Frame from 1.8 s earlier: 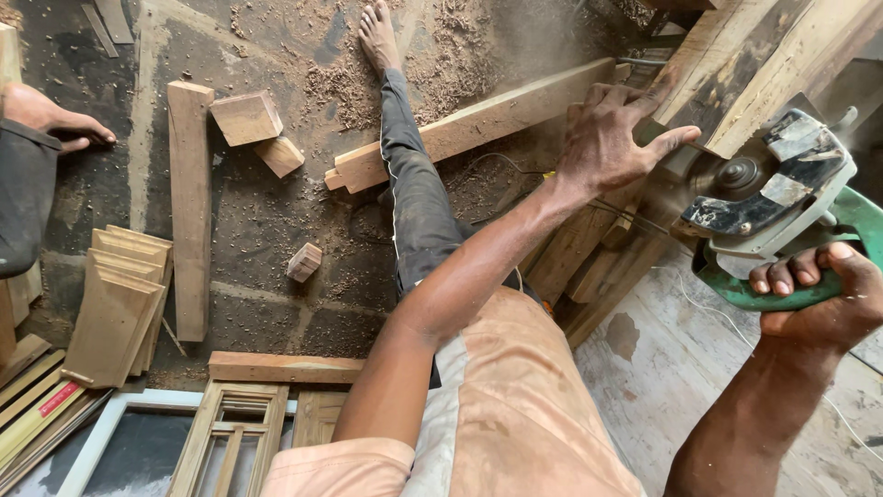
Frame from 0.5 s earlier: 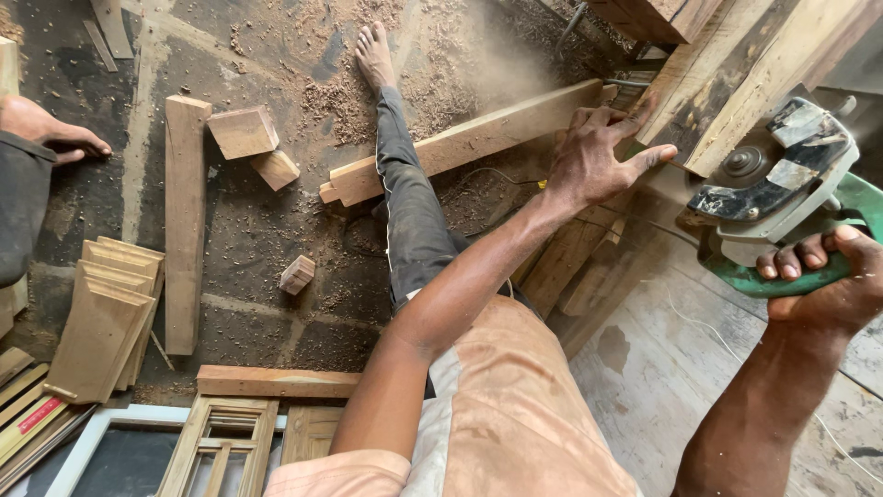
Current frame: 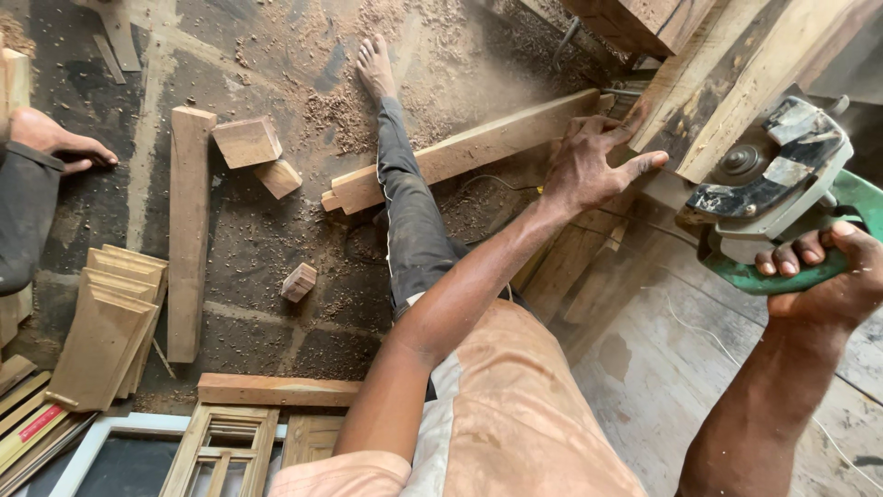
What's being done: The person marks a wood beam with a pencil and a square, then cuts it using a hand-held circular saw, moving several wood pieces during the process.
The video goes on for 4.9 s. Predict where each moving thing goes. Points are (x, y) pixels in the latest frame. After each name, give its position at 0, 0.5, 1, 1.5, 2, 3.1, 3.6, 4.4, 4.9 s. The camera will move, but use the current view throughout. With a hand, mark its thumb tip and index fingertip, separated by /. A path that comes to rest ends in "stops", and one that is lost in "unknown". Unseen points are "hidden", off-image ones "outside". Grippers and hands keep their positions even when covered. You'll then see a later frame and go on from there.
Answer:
green hand-held circular saw: (784, 189) (789, 209) (766, 322) (774, 402) (849, 296) (812, 212) (818, 200) stops
dark reddish-brown wood beam: (642, 19) (642, 19) (642, 19) (642, 19) (642, 19) (642, 19) (642, 19) (642, 19) outside
left hand: (661, 171)/(650, 111) (636, 153)/(642, 111) (382, 186)/(379, 176) (319, 266)/(316, 256) (372, 285)/(366, 272) (382, 230)/(375, 217) (356, 261)/(348, 254) outside outside
right hand: (842, 238)/(833, 263) (823, 245)/(814, 266) (759, 316)/(737, 316) (733, 383)/(716, 385) (776, 292)/(760, 296) (737, 227)/(730, 211) (624, 262)/(603, 259) (575, 237)/(559, 232) (752, 155)/(739, 165)

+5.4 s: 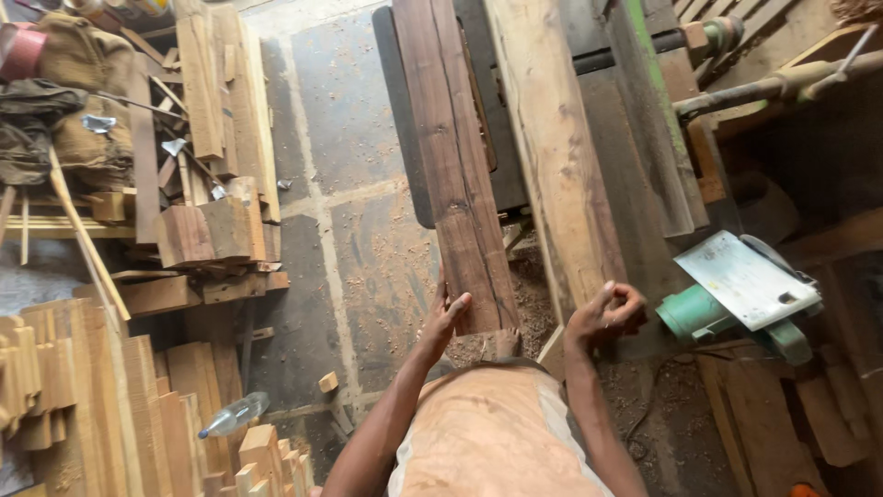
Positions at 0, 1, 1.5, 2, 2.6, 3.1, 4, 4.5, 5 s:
green hand-held circular saw: (741, 294) (741, 294) (730, 288) (633, 384) (443, 462) (453, 431) (446, 396) (444, 388) (438, 375)
dark reddish-brown wood beam: (450, 152) (438, 88) (443, 137) (477, 262) stops
left hand: (468, 295)/(437, 260) (444, 289)/(442, 275) (462, 291)/(445, 259) (427, 364)/(429, 354) outside/(374, 494) (401, 490)/(404, 483) (396, 461)/(398, 455) (403, 448)/(405, 443) (425, 378)/(429, 358)
right hand: (612, 279)/(615, 289) (804, 362)/(769, 357) (771, 322)/(762, 313) (693, 388)/(696, 383) (511, 425)/(511, 409) (530, 385)/(538, 400) (533, 376)/(539, 389) (531, 371)/(539, 385) (525, 360)/(533, 374)

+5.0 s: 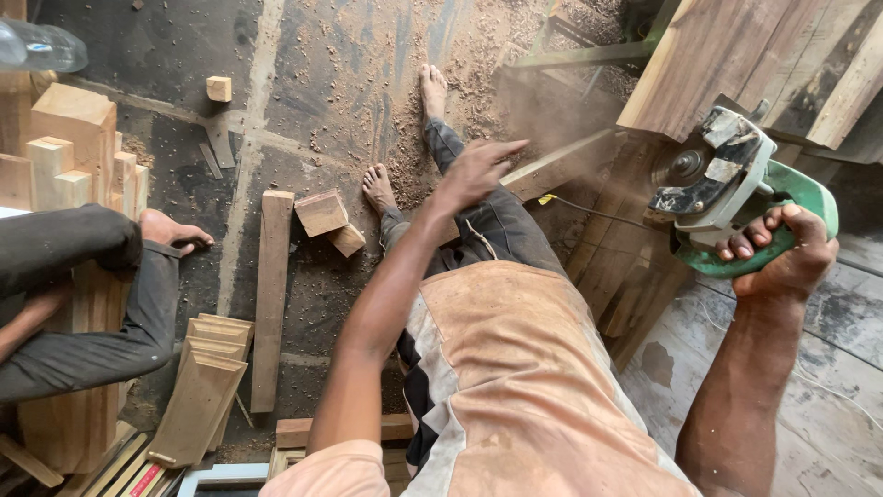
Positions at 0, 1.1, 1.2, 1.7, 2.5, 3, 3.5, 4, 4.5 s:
green hand-held circular saw: (731, 184) (753, 148) (754, 146) (764, 133) (764, 148) (723, 253) (746, 239) (747, 231) (748, 229)
left hand: (505, 166)/(520, 145) (595, 153)/(645, 113) (596, 153)/(646, 113) (603, 154)/(648, 108) (367, 230)/(368, 226) (364, 222)/(366, 216) (356, 234)/(357, 229) (364, 233)/(363, 228) (366, 228)/(366, 222)
right hand: (790, 216)/(778, 234) (820, 182)/(806, 202) (821, 179)/(809, 200) (830, 165)/(819, 185) (816, 173)/(806, 194) (772, 273)/(760, 288) (796, 262)/(787, 279) (796, 256)/(783, 269) (795, 254)/(785, 270)

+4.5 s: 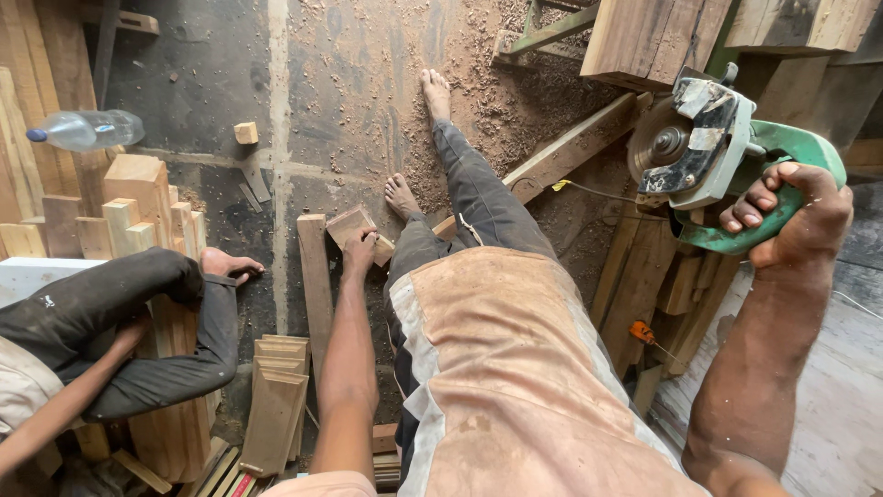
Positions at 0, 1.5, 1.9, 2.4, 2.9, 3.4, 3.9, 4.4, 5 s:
green hand-held circular saw: (722, 155) (718, 132) (723, 125) (727, 114) (734, 103) (735, 92) (743, 83) (746, 66) (754, 47)
left hand: (374, 232)/(374, 227) (409, 186)/(415, 174) (571, 104)/(593, 51) (598, 103)/(604, 48) (598, 106)/(603, 50) (599, 103)/(603, 51) (598, 75)/(606, 48) stops
right hand: (790, 172)/(782, 193) (781, 156)/(773, 173) (787, 150)/(781, 170) (800, 141)/(793, 160) (807, 128)/(799, 147) (808, 117)/(801, 138) (816, 103)/(809, 126) (826, 89)/(817, 109) (837, 69)/(828, 91)

